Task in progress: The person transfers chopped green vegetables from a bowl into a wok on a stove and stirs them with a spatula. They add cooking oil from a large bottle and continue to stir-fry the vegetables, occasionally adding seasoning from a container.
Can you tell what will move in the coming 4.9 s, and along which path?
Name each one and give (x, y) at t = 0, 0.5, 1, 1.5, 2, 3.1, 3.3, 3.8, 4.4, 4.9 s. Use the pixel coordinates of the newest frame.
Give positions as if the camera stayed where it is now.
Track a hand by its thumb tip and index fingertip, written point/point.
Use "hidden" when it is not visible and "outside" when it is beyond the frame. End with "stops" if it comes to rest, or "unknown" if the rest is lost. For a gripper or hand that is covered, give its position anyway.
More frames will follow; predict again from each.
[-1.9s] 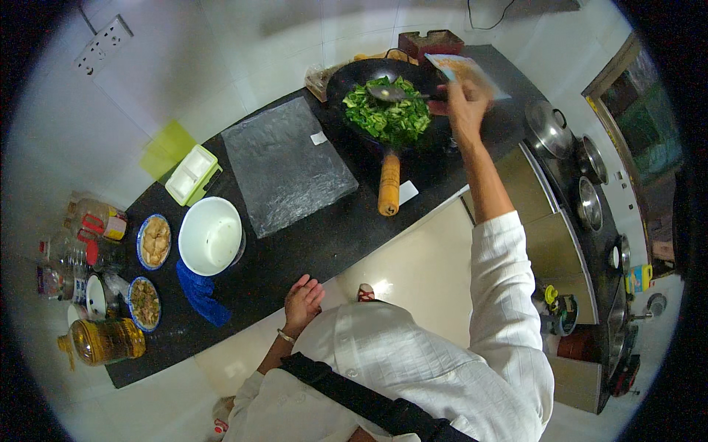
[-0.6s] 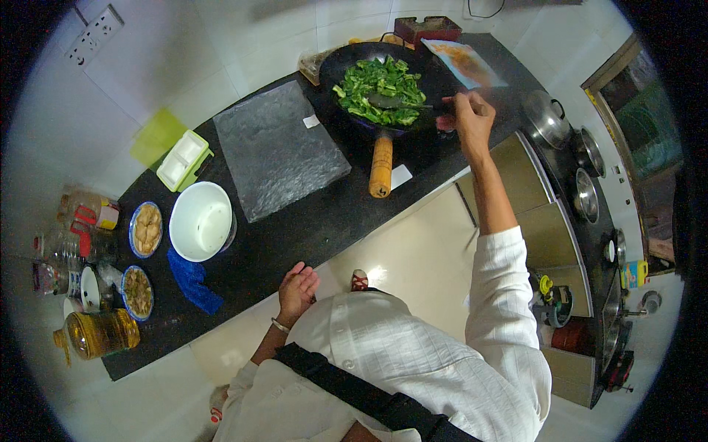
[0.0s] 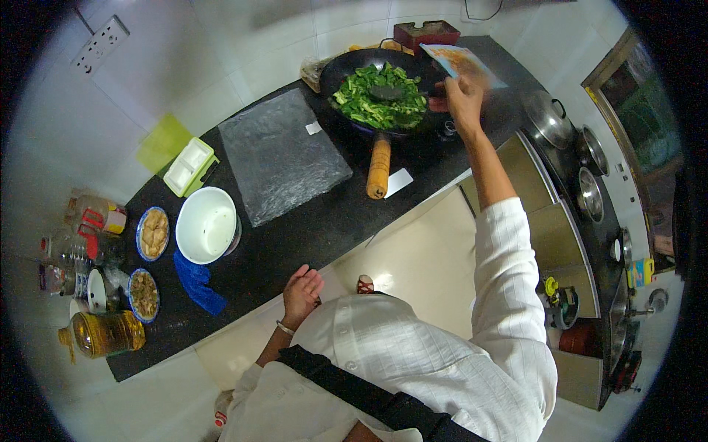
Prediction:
metal spatula with wooden handle: (416, 94) (430, 90) (429, 76) (418, 78) (426, 88) (408, 75) (407, 108) (425, 107) (416, 104) (401, 98)
right hand: (448, 78)/(448, 86) (458, 39)/(460, 46) (468, 41)/(462, 48) (463, 57)/(455, 57) (436, 71)/(438, 82) (447, 87)/(439, 86) (441, 107)/(435, 111) (447, 98)/(447, 108) (439, 98)/(440, 109) (428, 82)/(424, 91)

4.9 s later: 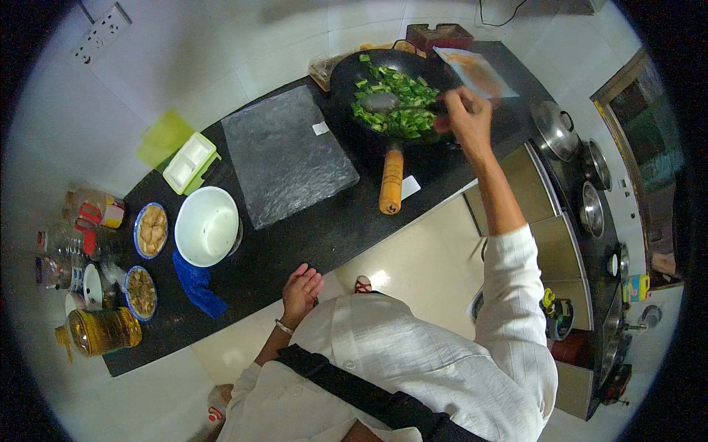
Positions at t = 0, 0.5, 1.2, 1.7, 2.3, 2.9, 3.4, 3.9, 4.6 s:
metal spatula with wooden handle: (418, 106) (451, 126) (388, 135) (367, 146) (383, 133) stops
large cooking oil bottle: (104, 330) (104, 330) (104, 330) (104, 330) (104, 330) (104, 330) (104, 330) (95, 336) (109, 365)
yellow bottle cap: (61, 334) (61, 334) (61, 334) (61, 334) (61, 334) (61, 334) (61, 321) (56, 345) (67, 375)
left hand: (303, 274)/(304, 265) (303, 272)/(305, 263) (317, 269)/(318, 260) (267, 289)/(267, 280) (107, 346)/(102, 346) (141, 354)/(130, 356) (186, 403)/(175, 406) (204, 397)/(195, 399) (176, 373)/(174, 362)
right hand: (448, 93)/(443, 101) (484, 104)/(480, 117) (374, 157)/(368, 144) (361, 171)/(348, 154) (233, 336)/(232, 332) (57, 328)/(59, 315) (62, 328)/(55, 313) (59, 349)/(58, 338) (54, 369)/(70, 372)

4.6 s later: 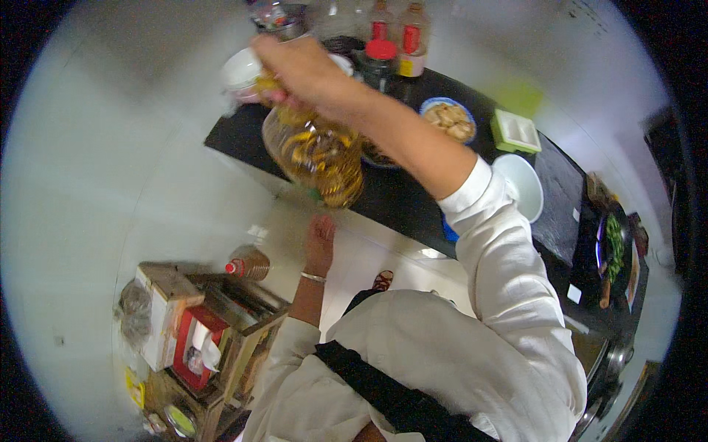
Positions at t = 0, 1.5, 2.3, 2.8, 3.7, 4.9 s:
large cooking oil bottle: (314, 149) (589, 236) (604, 226) (607, 228) (606, 236) (494, 232)
yellow bottle cap: (265, 80) (649, 225) (644, 219) (638, 215) hidden (532, 176)
left hand: (313, 224)/(319, 214) (540, 235)/(537, 222) (568, 214)/(557, 200) (583, 212)/(573, 202) (557, 230)/(553, 225) (405, 256)/(413, 238)
right hand: (254, 46)/(270, 84) (657, 234)/(647, 240) (652, 224)/(640, 232) (647, 219)/(635, 230) (651, 223)/(641, 231) (575, 194)/(553, 215)

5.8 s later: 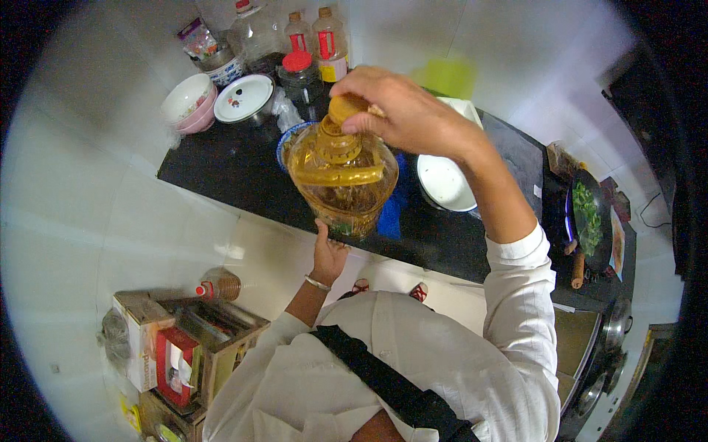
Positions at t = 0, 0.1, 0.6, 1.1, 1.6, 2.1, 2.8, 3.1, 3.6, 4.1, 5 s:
metal spatula with wooden handle: (577, 236) (577, 236) (577, 236) (581, 233) (616, 257) (615, 251) (611, 209) (602, 230) (604, 235) (605, 249) (604, 232)
large cooking oil bottle: (343, 182) (340, 182) (330, 199) (339, 185) stops
yellow bottle cap: (347, 108) (335, 122) (325, 129) stops
left hand: (317, 219)/(337, 219) (316, 220)/(335, 219) (308, 223)/(327, 217) (312, 224)/(321, 214) (319, 230)/(319, 223) (331, 238)/(326, 231) (328, 238)/(334, 232) (328, 236)/(335, 231) (327, 232)/(331, 226) (334, 239)/(334, 231) (329, 239)/(336, 232)
right hand: (344, 125)/(340, 92) (341, 136)/(328, 107) (344, 159)/(369, 122) (559, 246)/(561, 237) (640, 242)/(641, 241) (643, 246)/(638, 248) (629, 208)/(626, 211) (628, 229)/(625, 231) (631, 230)/(631, 228) (624, 251)/(621, 252) (625, 231)/(620, 234)

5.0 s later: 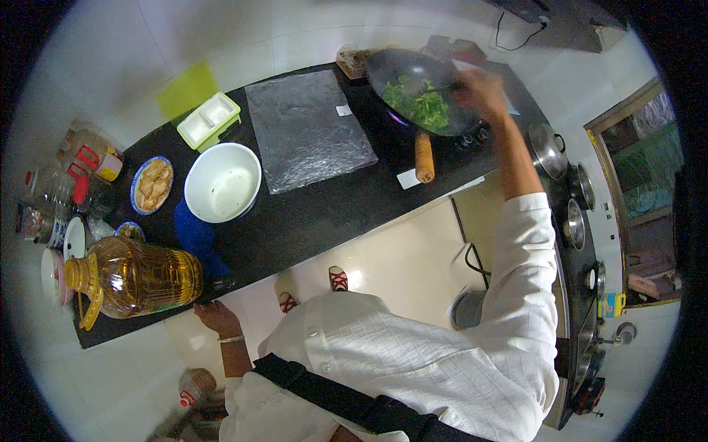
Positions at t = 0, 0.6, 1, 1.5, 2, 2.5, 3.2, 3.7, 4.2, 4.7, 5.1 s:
metal spatula with wooden handle: (442, 90) (459, 85) (458, 106) (436, 68) (472, 89) (459, 86) (440, 72) (458, 102) (459, 97) (452, 105) (445, 107)
right hand: (464, 70)/(462, 77) (485, 60)/(481, 58) (489, 86)/(485, 90) (455, 62)/(451, 63) (496, 57)/(494, 66) (496, 60)/(489, 66) (456, 69)/(457, 70) (486, 79)/(479, 81) (488, 75)/(486, 85) (479, 90)/(475, 98) (468, 96)/(465, 105)

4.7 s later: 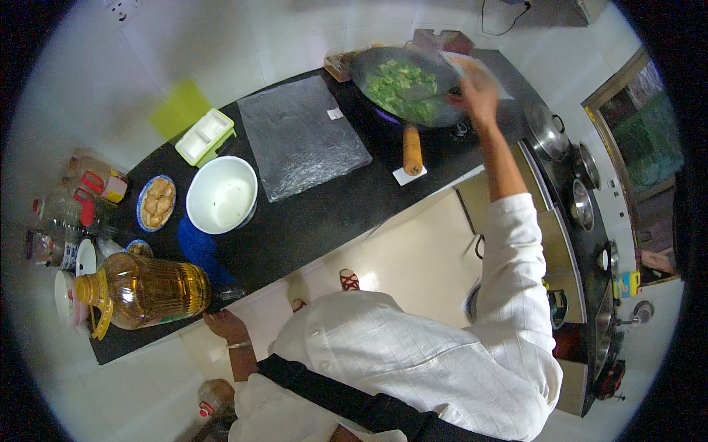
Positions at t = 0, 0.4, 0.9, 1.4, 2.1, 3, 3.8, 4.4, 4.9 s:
metal spatula with wooden handle: (436, 96) (430, 99) (425, 106) (461, 88) (451, 93) (445, 86) (461, 95) (432, 85) (420, 103)
right hand: (461, 78)/(459, 86) (452, 85)/(450, 95) (450, 91)/(448, 99) (478, 48)/(481, 38) (471, 73)/(470, 78) (476, 85)/(470, 83) (496, 83)/(491, 83) (471, 113)/(465, 103) (443, 122)/(434, 114)

